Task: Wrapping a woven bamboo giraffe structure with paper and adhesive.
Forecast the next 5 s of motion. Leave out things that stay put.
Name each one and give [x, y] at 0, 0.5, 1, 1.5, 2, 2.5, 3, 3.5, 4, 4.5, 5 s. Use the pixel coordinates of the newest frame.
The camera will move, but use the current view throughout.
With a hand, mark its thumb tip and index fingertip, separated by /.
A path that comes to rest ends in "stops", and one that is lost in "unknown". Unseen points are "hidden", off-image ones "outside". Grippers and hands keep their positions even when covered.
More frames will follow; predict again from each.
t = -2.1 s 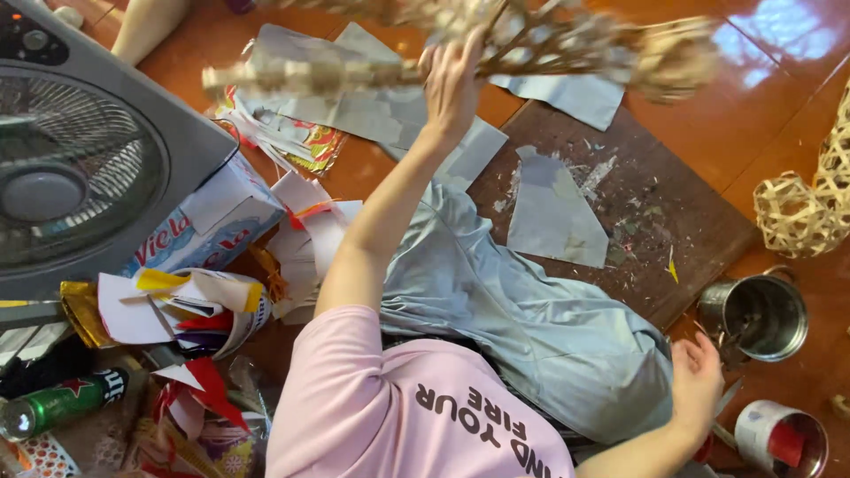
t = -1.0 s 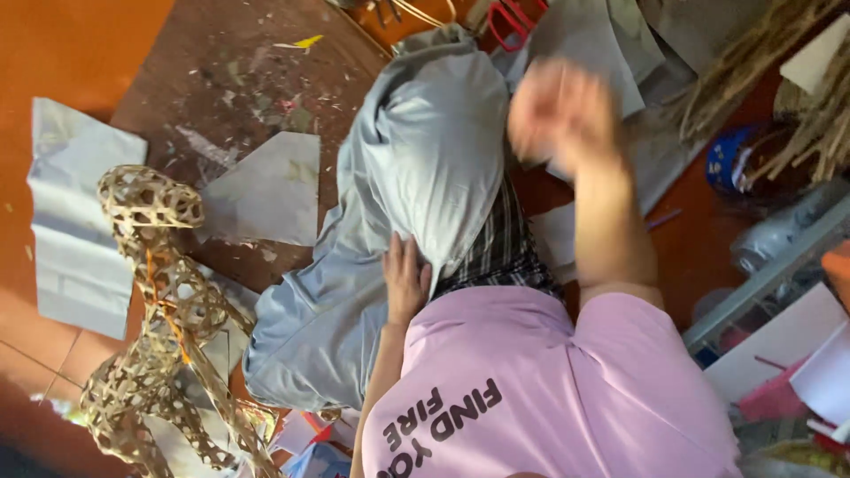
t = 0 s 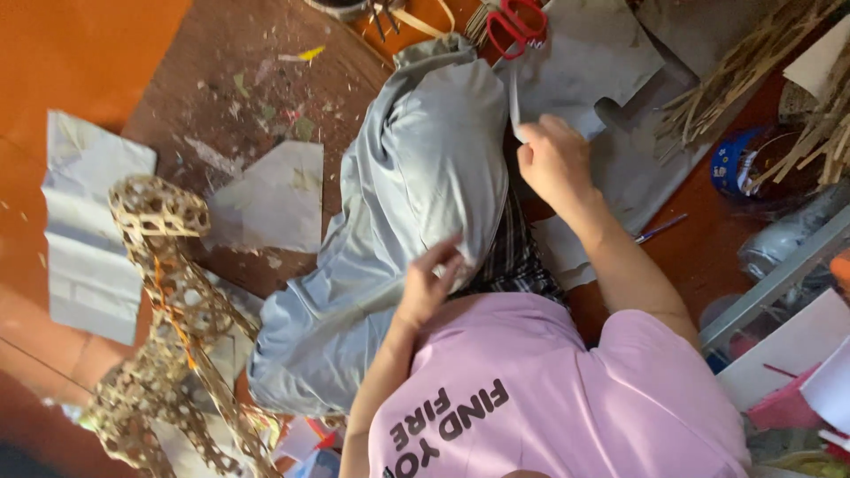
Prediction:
grey paper sheet: [521, 100] [321, 187] [295, 183] [284, 134] [284, 134] [284, 134] [284, 134] [284, 134] [284, 134] [284, 134] hidden
notched grey paper sheet: [591, 60] [591, 60] [591, 60] [591, 60] [594, 32] [603, 79] [501, 28] [160, 258] [183, 173] [39, 189] [250, 141]
left hand: [459, 260]/[457, 237] [354, 209]/[344, 191] [315, 203]/[309, 198] [315, 210]/[305, 206] [333, 201]/[330, 195] [353, 191]/[346, 184] [352, 185]/[351, 169] [311, 198]/[304, 170] [315, 180]/[317, 179] [320, 179]/[317, 165] [309, 175]/[315, 164]
right hand: [523, 151]/[519, 143] [416, 238]/[417, 239] [575, 80]/[581, 69] [575, 101]/[584, 66] [589, 115]/[589, 109] [611, 88]/[623, 85] [586, 18]/[594, 17] [341, 93]/[344, 103] [372, 57]/[366, 50] [323, 109]/[309, 103] [341, 58]/[338, 37]

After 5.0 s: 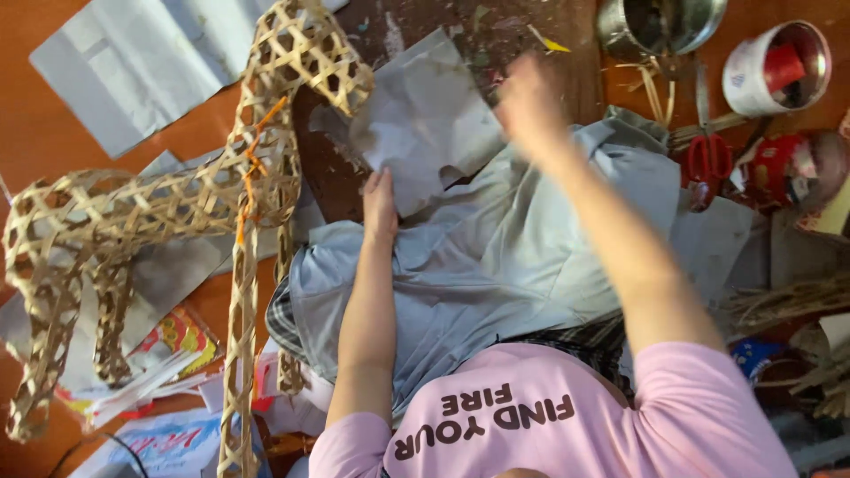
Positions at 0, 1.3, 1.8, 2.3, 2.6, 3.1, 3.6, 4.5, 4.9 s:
notched grey paper sheet: [425, 119] [401, 139] [389, 147] [390, 145] [389, 142] [389, 139] [401, 137] [422, 142] [426, 137]
glue brush: [665, 33] [600, 84] [399, 120] [454, 196] [437, 106] [377, 177] [380, 206] [380, 157] [416, 143]
left hand: [385, 167]/[392, 161] [391, 179]/[381, 162] [395, 184]/[384, 166] [399, 181]/[385, 166] [396, 181]/[383, 165] [398, 182]/[394, 168] [402, 175]/[405, 168] [406, 172]/[414, 167] [406, 174]/[414, 168]
right hand: [504, 107]/[513, 92] [609, 109]/[599, 95] [468, 144]/[441, 118] [507, 221]/[499, 196] [479, 148]/[471, 118] [438, 195]/[415, 174] [457, 220]/[429, 200] [440, 174]/[415, 145] [466, 174]/[441, 141]

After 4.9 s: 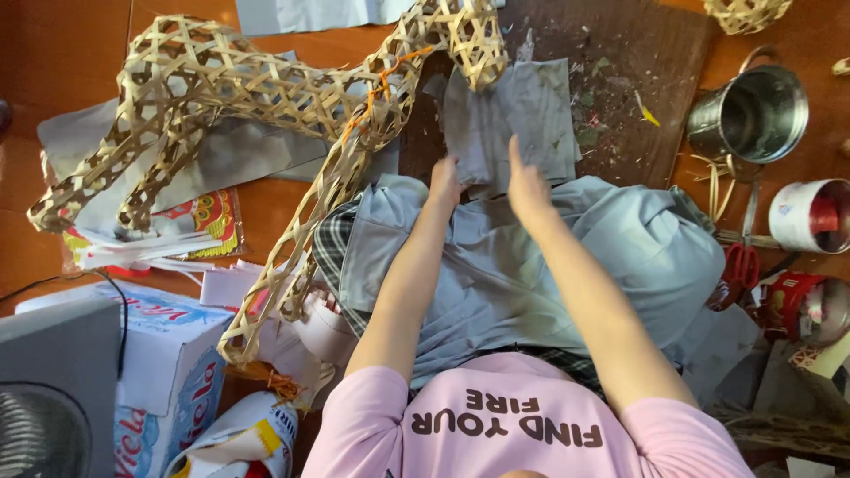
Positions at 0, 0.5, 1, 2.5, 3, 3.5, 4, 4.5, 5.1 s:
woven bamboo giraffe frame: [286, 96] [286, 96] [286, 96] [286, 96] [286, 96] [286, 96] [286, 96] [254, 66] [240, 31]
notched grey paper sheet: [511, 122] [504, 125] [498, 119] [479, 118] [483, 109] [487, 118] [613, 133] [606, 152] [617, 156]
glue brush: [511, 119] [558, 96] [675, 105] [710, 125] stops
left hand: [457, 154]/[464, 152] [458, 154]/[463, 153] [449, 135]/[459, 136] [489, 160]/[501, 167] [491, 147]/[501, 150] [489, 156]/[500, 155] [413, 109]/[405, 104] [336, 120]/[343, 119] [313, 97]/[316, 99]
right hand: [520, 176]/[512, 136] [564, 160]/[569, 119] [645, 135]/[649, 123] [561, 139]/[533, 126] [572, 141]/[548, 144] [559, 117]/[519, 116] [686, 147]/[652, 128] [689, 158]/[658, 131] [706, 164]/[675, 134]

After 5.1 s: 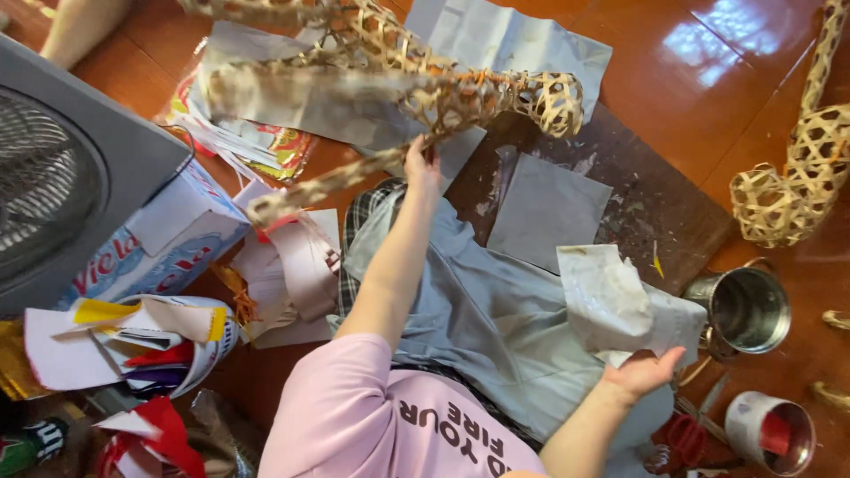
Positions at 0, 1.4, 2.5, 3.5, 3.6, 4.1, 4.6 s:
woven bamboo giraffe frame: [405, 60] [505, 171] [508, 159] [497, 158] [504, 165] [470, 165] [438, 147]
notched grey paper sheet: [622, 305] [607, 199] [594, 191] [587, 200] [606, 194] [553, 188] [515, 189]
left hand: [419, 130]/[420, 133] [501, 222]/[505, 210] [311, 211]/[307, 209] [503, 227]/[519, 192] [510, 230]/[526, 207] [496, 246]/[509, 239] [494, 162]/[494, 152]
right hand: [688, 350]/[675, 315] [604, 239]/[599, 211] [574, 208]/[568, 192] [592, 229]/[579, 222] [606, 235]/[576, 236] [516, 221]/[531, 184] [493, 232]/[511, 191]

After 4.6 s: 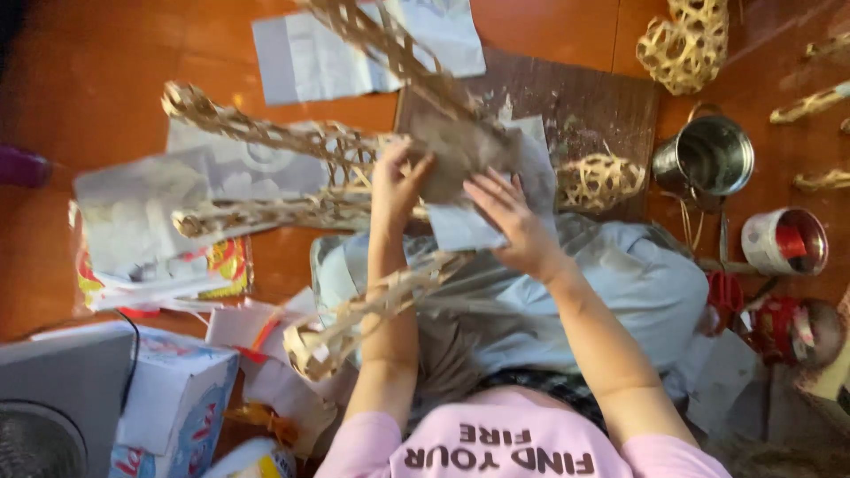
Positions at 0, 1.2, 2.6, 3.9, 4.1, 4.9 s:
woven bamboo giraffe frame: [372, 173] [379, 167] [370, 175] [379, 163] [380, 159] [391, 144]
notched grey paper sheet: [471, 173] [490, 182] [483, 184] [490, 173] [486, 169] [479, 128]
left hand: [434, 157]/[427, 146] [443, 158]/[422, 166] [478, 128]/[474, 117] [477, 138]/[484, 132] [476, 127]/[482, 131] [469, 188]/[482, 142]
right hand: [480, 230]/[471, 181] [576, 184]/[578, 202] [479, 216]/[488, 153] [482, 199]/[490, 137] [482, 195]/[492, 135] [506, 105]/[510, 93]

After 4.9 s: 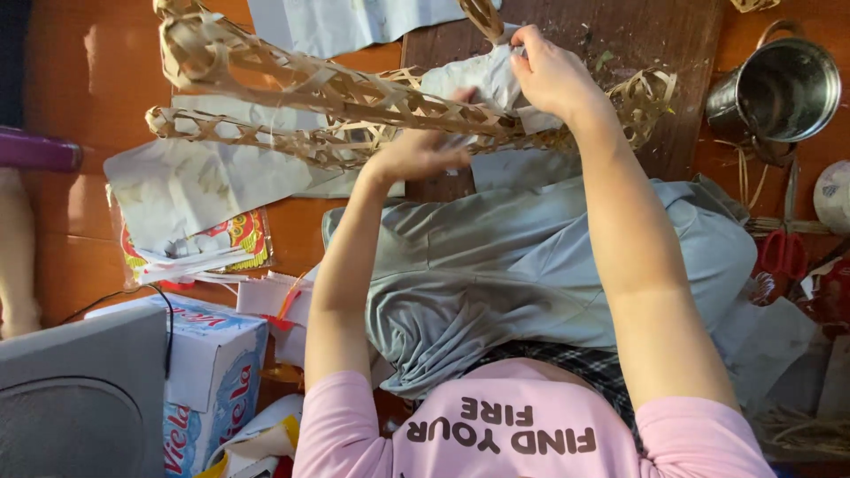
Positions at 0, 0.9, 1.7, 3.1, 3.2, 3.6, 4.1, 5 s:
woven bamboo giraffe frame: [392, 113] [397, 123] [374, 153] [385, 152] [381, 151] [378, 157] [382, 150] [370, 145]
notched grey paper sheet: [481, 86] [478, 100] [484, 162] [511, 178] [505, 178] [491, 182] [494, 184] [489, 151]
left hand: [469, 155]/[481, 103] [511, 195]/[512, 166] [480, 136]/[475, 99] [511, 154]/[483, 144] [506, 155]/[474, 149] [502, 160]/[474, 153] [510, 158]/[485, 141] [475, 95]/[473, 92]
right hand: [512, 56]/[519, 40] [515, 53]/[520, 39] [501, 163]/[504, 125] [552, 129]/[565, 113] [534, 150]/[542, 123] [482, 190]/[508, 133] [492, 183]/[511, 120] [555, 110]/[555, 86]

